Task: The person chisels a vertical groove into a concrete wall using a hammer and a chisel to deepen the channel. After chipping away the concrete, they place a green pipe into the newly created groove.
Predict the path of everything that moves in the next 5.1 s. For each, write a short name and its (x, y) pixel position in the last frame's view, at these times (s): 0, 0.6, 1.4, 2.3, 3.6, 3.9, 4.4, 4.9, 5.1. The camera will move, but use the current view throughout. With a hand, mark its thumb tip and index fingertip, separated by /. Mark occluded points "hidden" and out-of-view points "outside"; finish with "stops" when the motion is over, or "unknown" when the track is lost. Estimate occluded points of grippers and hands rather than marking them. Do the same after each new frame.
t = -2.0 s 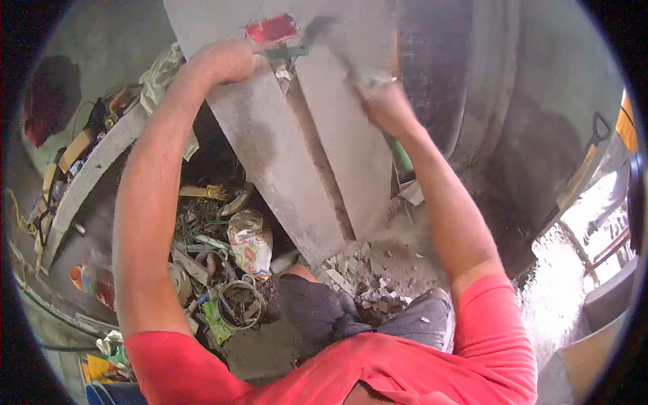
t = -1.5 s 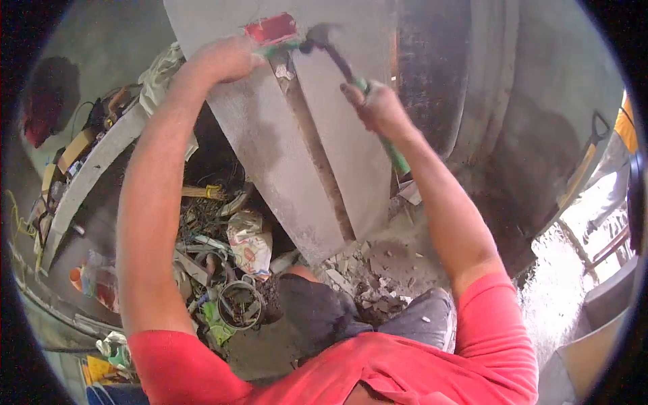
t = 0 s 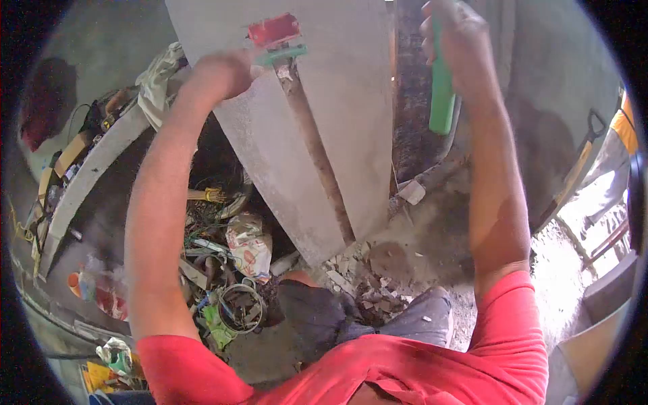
claw hammer with green handle: (441, 30) (444, 23) (383, 57) (421, 34) (446, 206) (443, 292) (449, 288) (442, 250) (422, 168)
chisel with green pipe handle: (269, 59) (266, 59) (264, 57) (268, 61) (274, 219) (273, 261) (277, 205) (266, 108) (270, 105)
left hand: (251, 70)/(247, 60) (250, 70)/(241, 59) (252, 63)/(246, 50) (255, 76)/(245, 62) (274, 232)/(266, 230) (285, 271)/(276, 274) (283, 220)/(278, 222) (269, 126)/(260, 140) (273, 125)/(265, 136)
right hand: (420, 6)/(421, 28) outside/(421, 9) (373, 53)/(382, 63) outside/(404, 7) (435, 211)/(441, 209) (436, 290)/(441, 294) (443, 285)/(442, 292) (436, 249)/(438, 256) (415, 176)/(417, 174)

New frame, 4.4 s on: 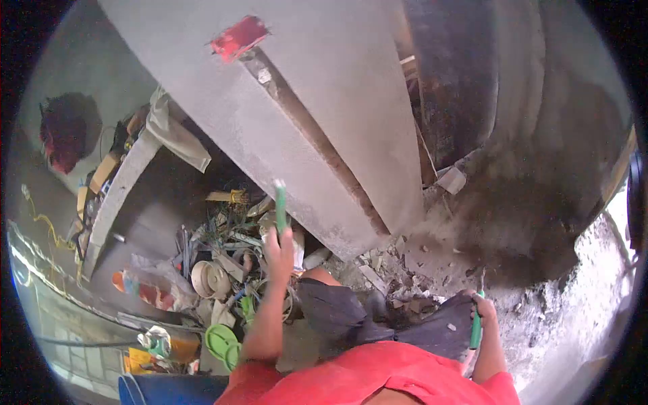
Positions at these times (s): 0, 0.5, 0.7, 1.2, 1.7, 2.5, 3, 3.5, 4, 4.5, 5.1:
claw hammer with green handle: (480, 296) (471, 257) (425, 174) (264, 88) (275, 86) (447, 159) (443, 156) (439, 119) (417, 88) (416, 39) (412, 2)
chisel with green pipe handle: (280, 213) (246, 121) (249, 118) (249, 119) (252, 118) (255, 130) (245, 79) (242, 53) (246, 61) (244, 62) (233, 70)
left hand: (286, 229)/(284, 229) (251, 139)/(249, 152) (254, 138)/(252, 149) (253, 138)/(253, 150) (255, 138)/(256, 148) (259, 156)/(255, 151) (233, 83)/(223, 77) (229, 64)/(220, 56) (233, 66)/(223, 58) (227, 70)/(218, 66) (220, 79)/(216, 71)
right hand: (474, 292)/(473, 300) (464, 257)/(467, 264) (414, 185)/(422, 180) (243, 119)/(270, 94) (242, 126)/(264, 107) (428, 162)/(434, 161) (429, 154)/(428, 164) (429, 108)/(421, 131) (401, 82)/(395, 104) (389, 17)/(382, 43) outside/(365, 9)

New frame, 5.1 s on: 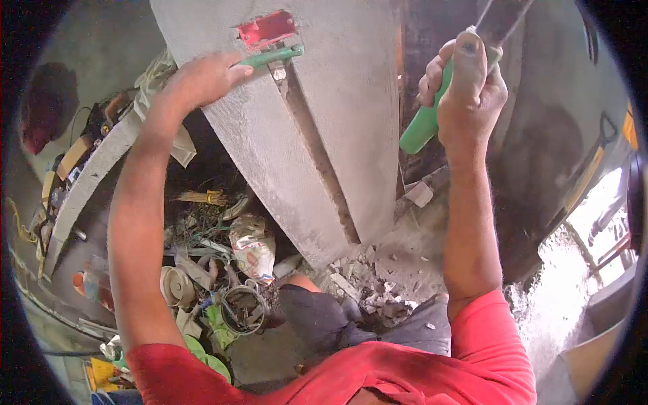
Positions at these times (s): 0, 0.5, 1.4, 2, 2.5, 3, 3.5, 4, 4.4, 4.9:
claw hammer with green handle: (474, 53) (432, 144) (450, 299) (454, 283) (403, 142) (320, 102) (365, 89) (325, 87) (349, 91) (391, 74)
chisel with green pipe handle: (261, 59) (279, 122) (290, 254) (258, 114) (271, 117) (275, 116) (254, 100) (261, 99) (263, 107) (268, 89)
left hand: (249, 64)/(240, 57) (256, 151)/(258, 148) (296, 261)/(289, 262) (267, 132)/(263, 146) (283, 134)/(278, 143) (287, 132)/(280, 144) (248, 113)/(239, 121) (256, 117)/(244, 120) (261, 124)/(251, 127) (260, 103)/(244, 103)
right hand: (447, 36)/(434, 44) (420, 149)/(423, 148) (444, 293)/(444, 296) (449, 282)/(449, 289) (392, 153)/(403, 142) (318, 116)/(342, 101) (347, 101)/(369, 107) (314, 99)/(346, 96) (336, 100)/(363, 102) (368, 82)/(382, 93)

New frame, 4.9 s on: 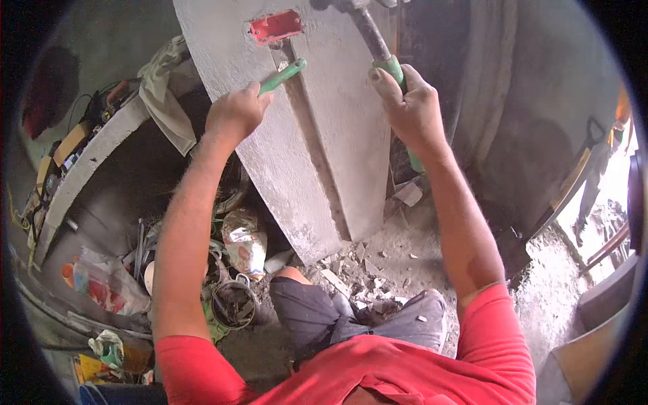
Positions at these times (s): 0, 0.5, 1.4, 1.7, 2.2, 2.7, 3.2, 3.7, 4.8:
claw hammer with green handle: (388, 69) (378, 67) (390, 85) (391, 59) (394, 18) (404, 25) (394, 2) (376, 23) (441, 277)
chisel with green pipe handle: (275, 80) (276, 77) (253, 67) (259, 65) (256, 69) (257, 71) (256, 69) (256, 70) (276, 255)
left hand: (268, 92)/(252, 92) (268, 88)/(251, 87) (248, 80)/(235, 74) (253, 78)/(235, 85) (249, 86)/(235, 89) (249, 86)/(236, 84) (249, 82)/(236, 81) (248, 86)/(236, 80) (281, 266)/(270, 266)
right hand: (369, 74)/(379, 86) (354, 75)/(363, 82) (376, 85)/(384, 96) (363, 64)/(376, 66) (349, 30)/(356, 26) (356, 38)/(357, 29) (359, 7)/(365, 16) (356, 27)/(368, 32) (434, 277)/(443, 280)

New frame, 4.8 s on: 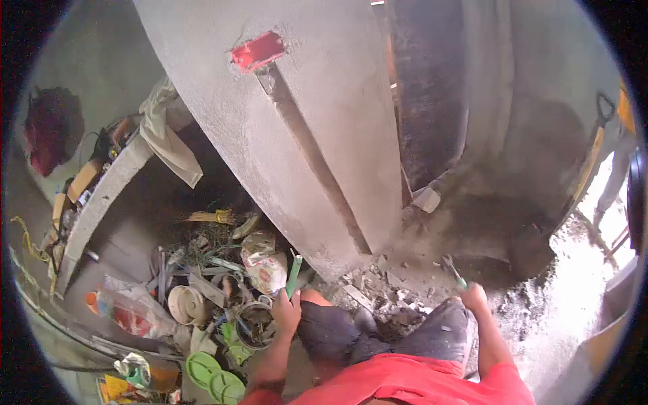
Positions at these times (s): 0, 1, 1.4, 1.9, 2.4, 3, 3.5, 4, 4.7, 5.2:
claw hammer with green handle: (463, 286) (465, 304) (464, 303) (455, 316) (438, 289) (454, 301) (452, 260) (387, 103) (341, 90) (351, 83)
chisel with green pipe handle: (293, 278) (287, 277) (281, 282) (280, 283) (278, 283) (277, 261) (249, 103) (255, 100) stops
left hand: (298, 289)/(287, 289) (295, 286)/(284, 288) (291, 289)/(281, 292) (294, 287)/(284, 292) (290, 289)/(279, 291) (283, 272)/(273, 267) (246, 120)/(233, 119) (252, 117)/(237, 118) (250, 122)/(237, 118) (252, 123)/(239, 126)
right hand: (456, 287)/(465, 289) (457, 301)/(461, 307) (456, 303)/(461, 308) (449, 321)/(450, 325) (437, 297)/(443, 289) (447, 304)/(451, 308) (447, 268)/(450, 271) (365, 114)/(380, 111) (324, 104)/(348, 94) (335, 95)/(354, 88)

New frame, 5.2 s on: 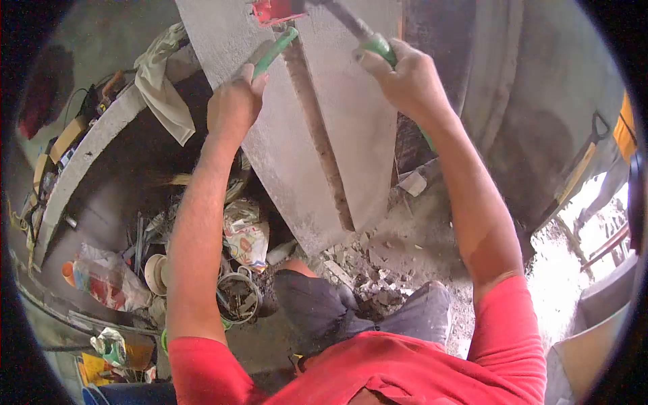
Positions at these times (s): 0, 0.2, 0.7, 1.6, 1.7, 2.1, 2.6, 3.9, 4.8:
claw hammer with green handle: (378, 48) (369, 41) (406, 71) (412, 143) (412, 149) (460, 283) (468, 359) (472, 350) (480, 225)
chisel with green pipe handle: (270, 55) (270, 56) (257, 50) (283, 150) (286, 158) (294, 185) (271, 242) (305, 150) (394, 192)
left hand: (265, 74)/(249, 77) (265, 73)/(250, 73) (249, 66)/(232, 65) (248, 82)/(233, 73) (254, 93)/(246, 86) (299, 202)/(285, 194) (282, 251)/(260, 249) (303, 168)/(292, 163) (386, 200)/(380, 189)
right hand: (362, 55)/(378, 54) (347, 49)/(368, 43) (394, 76)/(406, 80) (362, 78)/(369, 78) (369, 101)/(373, 93) (455, 284)/(460, 288) (467, 353)/(463, 361) (465, 347)/(468, 349) (476, 226)/(484, 228)

